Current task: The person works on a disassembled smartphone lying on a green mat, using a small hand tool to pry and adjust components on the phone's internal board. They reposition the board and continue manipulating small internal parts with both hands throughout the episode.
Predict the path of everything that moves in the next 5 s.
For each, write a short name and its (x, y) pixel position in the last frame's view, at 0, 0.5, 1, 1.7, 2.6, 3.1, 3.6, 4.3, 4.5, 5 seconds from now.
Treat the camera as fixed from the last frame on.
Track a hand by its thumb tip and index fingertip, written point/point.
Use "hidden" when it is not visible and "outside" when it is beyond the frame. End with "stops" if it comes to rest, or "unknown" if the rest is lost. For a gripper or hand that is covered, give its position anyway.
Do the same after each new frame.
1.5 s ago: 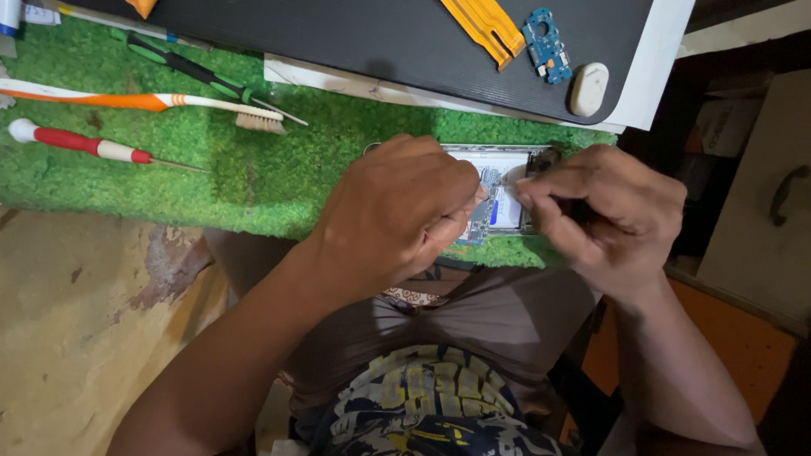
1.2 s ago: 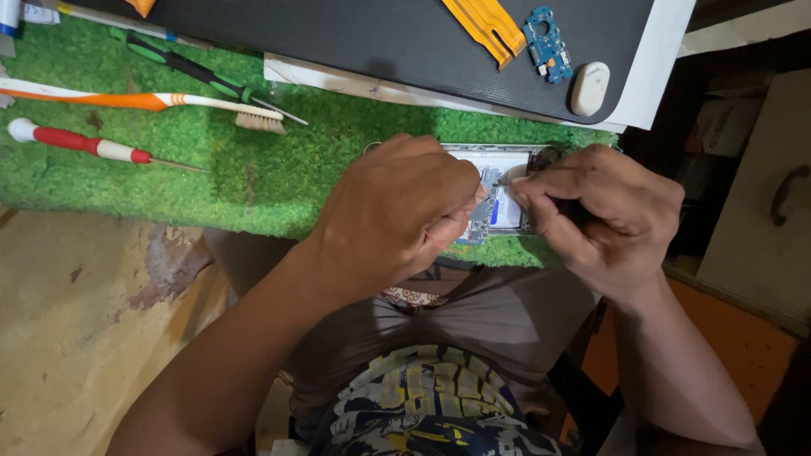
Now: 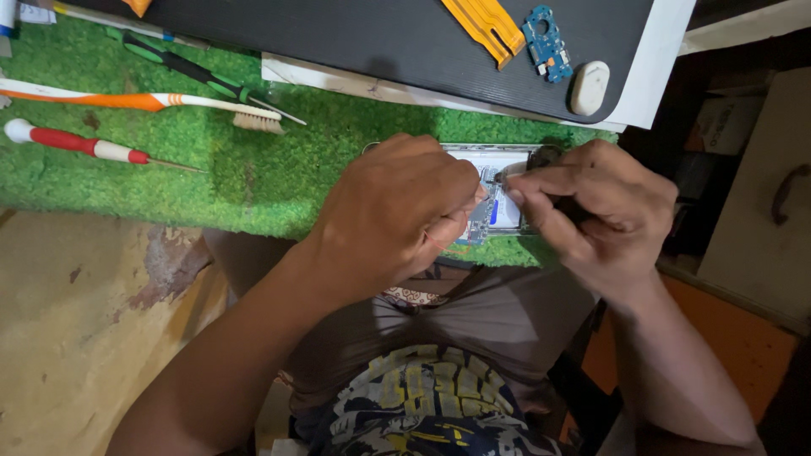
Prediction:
small blue-handled blade tool: (535, 185) (535, 185) (537, 185) (535, 190) (538, 190) (533, 199) (533, 200) (539, 206) stops
right hand: (522, 188)/(526, 178) (523, 187)/(527, 177) (524, 187)/(528, 177) (524, 189)/(527, 177) (527, 191)/(529, 176) (521, 199)/(522, 187) (523, 198)/(522, 191) (533, 205)/(525, 194) stops

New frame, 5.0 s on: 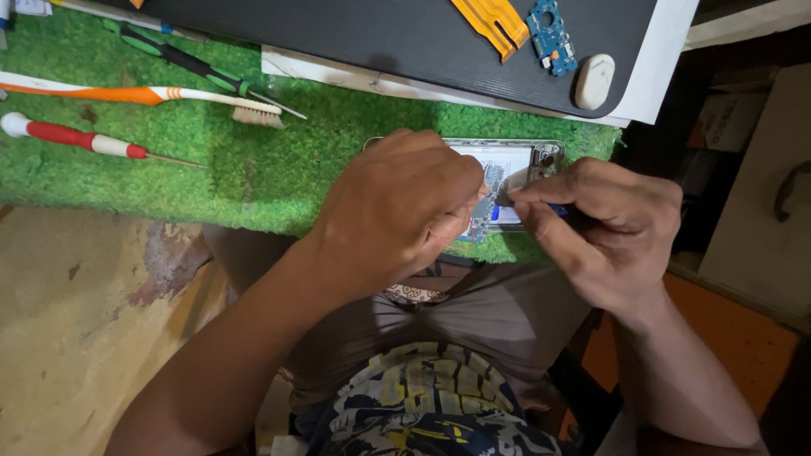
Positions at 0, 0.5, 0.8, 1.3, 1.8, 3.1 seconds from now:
small blue-handled blade tool: (540, 204) (541, 203) (549, 182) (559, 188) (533, 213) (539, 207)
right hand: (530, 199)/(523, 188) (535, 199)/(526, 189) (541, 183)/(543, 167) (544, 191)/(550, 178) (520, 219)/(526, 206) (525, 207)/(530, 190)

